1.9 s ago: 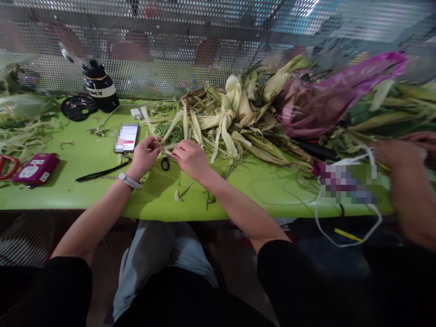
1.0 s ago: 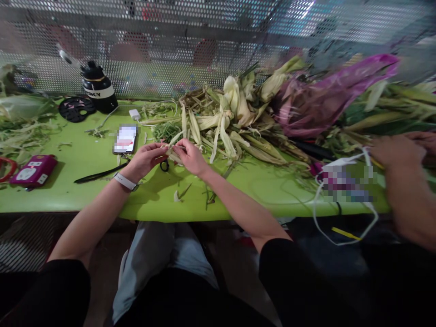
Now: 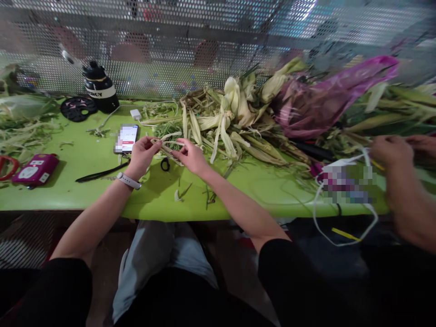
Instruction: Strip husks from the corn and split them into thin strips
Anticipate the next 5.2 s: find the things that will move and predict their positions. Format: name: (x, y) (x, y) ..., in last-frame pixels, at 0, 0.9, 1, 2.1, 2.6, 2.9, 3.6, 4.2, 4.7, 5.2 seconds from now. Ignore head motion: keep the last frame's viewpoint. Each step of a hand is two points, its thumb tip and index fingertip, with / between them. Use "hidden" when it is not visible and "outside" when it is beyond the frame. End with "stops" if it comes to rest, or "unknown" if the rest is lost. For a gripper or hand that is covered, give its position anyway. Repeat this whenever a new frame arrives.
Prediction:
pale green corn husk strips: (163, 144) (169, 147) (169, 148) (167, 149) (163, 144) (164, 145) (165, 148) (165, 151) (167, 153) (169, 153)
left hand: (163, 142)/(159, 142) (171, 151)/(171, 149) (172, 152)/(171, 148) (170, 154)/(168, 152) (164, 144)/(161, 143) (166, 145)/(163, 143) (164, 147)/(160, 143) (169, 153)/(159, 148) (172, 158)/(163, 151) (173, 160)/(164, 152)
right hand: (171, 152)/(175, 141) (177, 142)/(179, 144) (177, 141)/(180, 144) (174, 144)/(181, 144) (173, 148)/(178, 150) (162, 165)/(164, 167) (170, 160)/(169, 160) (168, 152)/(169, 153) (168, 154)/(171, 154) (170, 154)/(173, 150)

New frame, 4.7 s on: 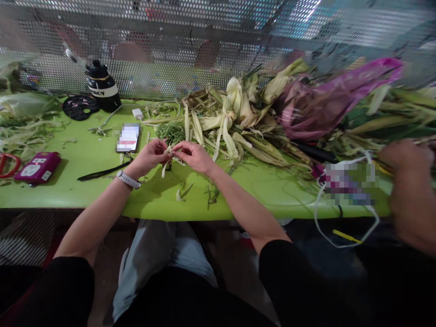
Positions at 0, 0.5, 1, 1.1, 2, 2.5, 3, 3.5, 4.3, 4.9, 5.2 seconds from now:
pale green corn husk strips: (169, 153) (171, 152) (173, 153) (173, 154) (175, 156) (180, 164) (184, 164) (173, 151) (169, 147) (167, 146) (164, 142)
left hand: (175, 157)/(165, 151) (175, 160)/(167, 151) (178, 162)/(170, 152) (178, 163)/(170, 153) (178, 164)/(171, 153) (182, 176)/(177, 175) (188, 171)/(190, 177) (179, 150)/(178, 155) (176, 148)/(172, 151) (173, 146)/(166, 150) (169, 142)/(167, 146)
right hand: (171, 154)/(173, 154) (172, 154)/(175, 149) (174, 154)/(172, 153) (174, 155)/(173, 154) (173, 153)/(177, 156) (173, 148)/(176, 150) (176, 142)/(178, 145) (180, 140)/(188, 148) (185, 135)/(188, 143) (180, 143)/(186, 151) (181, 143)/(182, 145)

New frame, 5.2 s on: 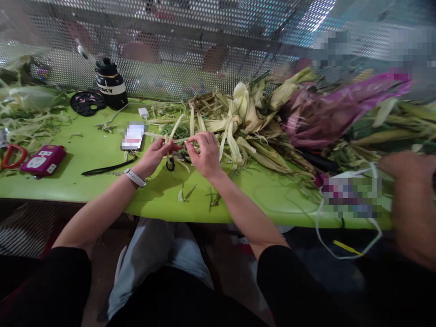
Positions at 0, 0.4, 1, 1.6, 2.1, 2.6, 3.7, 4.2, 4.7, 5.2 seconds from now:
pale green corn husk strips: (170, 141) (173, 142) (168, 142) (181, 154) (184, 162) (187, 161) (182, 160) (177, 148) (176, 149) (170, 140)
left hand: (174, 142)/(172, 145) (179, 144)/(179, 144) (174, 142)/(174, 141) (188, 160)/(181, 164) (192, 169)/(184, 172) (193, 164)/(190, 177) (190, 157)/(187, 166) (182, 144)/(182, 152) (183, 149)/(174, 157) (172, 138)/(177, 138)
right hand: (187, 143)/(187, 145) (172, 157)/(176, 162) (175, 163)/(177, 165) (183, 142)/(186, 152) (194, 140)/(199, 129) (178, 152)/(175, 152) (181, 146)/(189, 150) (192, 136)/(196, 144) (183, 144)/(190, 156) (179, 147)/(184, 152)

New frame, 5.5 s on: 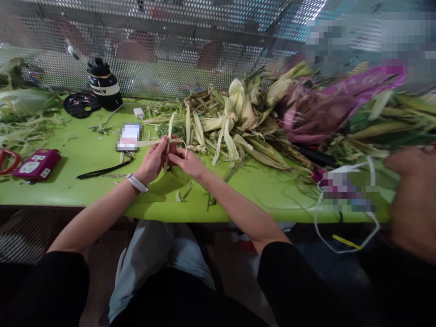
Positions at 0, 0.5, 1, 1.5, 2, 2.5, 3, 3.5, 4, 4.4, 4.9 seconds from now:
pale green corn husk strips: (168, 142) (168, 143) (168, 144) (168, 143) (166, 143) (175, 152) (176, 154) (181, 155) (182, 159) (173, 153) (175, 145)
left hand: (169, 136)/(176, 139) (175, 145)/(176, 141) (174, 145)/(175, 139) (170, 144)/(173, 139) (171, 143)/(170, 145) (179, 153)/(177, 157) (186, 164)/(177, 168) (183, 155)/(181, 166) (186, 164)/(182, 172) (179, 151)/(179, 157) (176, 146)/(179, 145)
right hand: (163, 156)/(166, 158) (164, 162)/(169, 160) (164, 166)/(170, 165) (177, 142)/(182, 151) (181, 139)/(181, 152) (187, 133)/(181, 144) (169, 149)/(166, 150) (181, 136)/(178, 143) (178, 141)/(178, 150) (179, 144)/(187, 154) (197, 128)/(195, 129)

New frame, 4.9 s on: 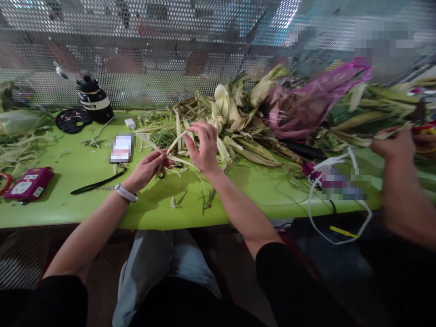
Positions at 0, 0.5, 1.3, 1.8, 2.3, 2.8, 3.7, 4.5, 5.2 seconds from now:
pale green corn husk strips: (166, 153) (163, 154) (166, 156) (170, 164) (170, 161) (161, 156) (155, 151) (170, 141) (155, 151)
left hand: (167, 154)/(170, 153) (168, 152)/(164, 154) (166, 157)/(167, 155) (173, 168)/(176, 166) (173, 165)/(174, 154) (166, 155)/(162, 155) (158, 152)/(155, 149) (163, 161)/(162, 165) (159, 151)/(159, 153)
right hand: (184, 136)/(183, 136) (169, 152)/(172, 156) (180, 146)/(177, 153) (171, 150)/(174, 151) (171, 148)/(174, 151) (167, 148)/(172, 156) (166, 164)/(156, 158) (180, 144)/(182, 153) (162, 165)/(163, 168)

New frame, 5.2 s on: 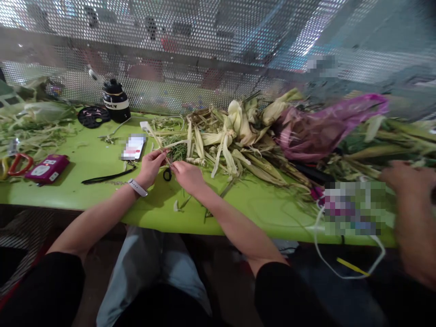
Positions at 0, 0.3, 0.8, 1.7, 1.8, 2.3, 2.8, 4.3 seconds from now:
pale green corn husk strips: (166, 153) (169, 156) (174, 156) (169, 159) (170, 159) (171, 159) (171, 160) (175, 160)
left hand: (170, 153)/(169, 155) (169, 162)/(168, 166) (176, 158)/(173, 161) (171, 165)/(168, 165) (172, 166)/(169, 165) (170, 162)/(175, 154) (170, 158)/(172, 157) (175, 164)/(173, 167)
right hand: (171, 167)/(171, 170) (173, 160)/(174, 162) (178, 156)/(179, 159) (172, 163)/(170, 166) (172, 163)/(171, 167) (173, 159)/(174, 164) (173, 160)/(176, 164) (178, 157)/(178, 159)

